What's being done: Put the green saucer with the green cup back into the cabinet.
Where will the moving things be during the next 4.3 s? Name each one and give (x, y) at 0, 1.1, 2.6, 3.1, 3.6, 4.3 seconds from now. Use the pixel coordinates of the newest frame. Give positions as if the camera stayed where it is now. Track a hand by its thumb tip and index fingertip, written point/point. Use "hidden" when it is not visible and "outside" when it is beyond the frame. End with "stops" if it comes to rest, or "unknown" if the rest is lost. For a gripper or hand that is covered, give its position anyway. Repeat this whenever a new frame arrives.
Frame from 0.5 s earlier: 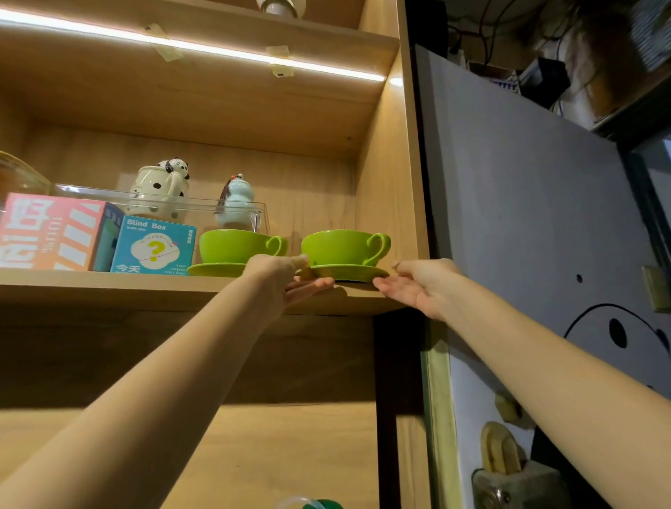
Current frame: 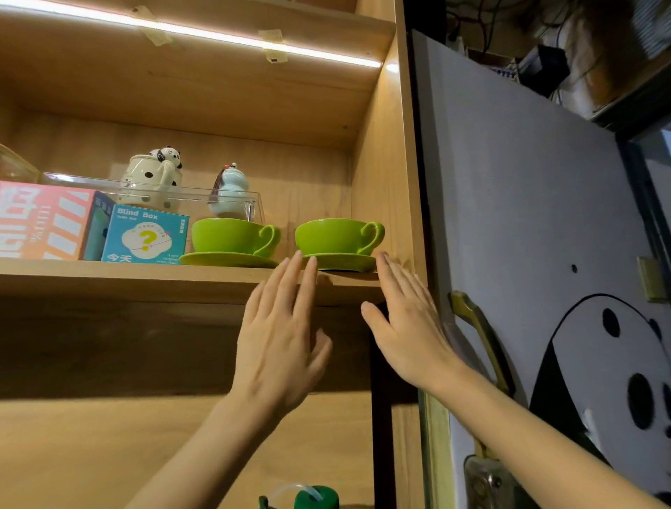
left hand: (326, 327)/(309, 259) (347, 296)/(332, 238) (245, 255)/(244, 226) (202, 287)/(190, 235) (219, 277)/(200, 234) (212, 266)/(210, 234)
right hand: (361, 294)/(374, 242) (355, 288)/(361, 245) (336, 270)/(340, 218) (210, 300)/(231, 239) (236, 286)/(251, 236) (235, 275)/(245, 241)

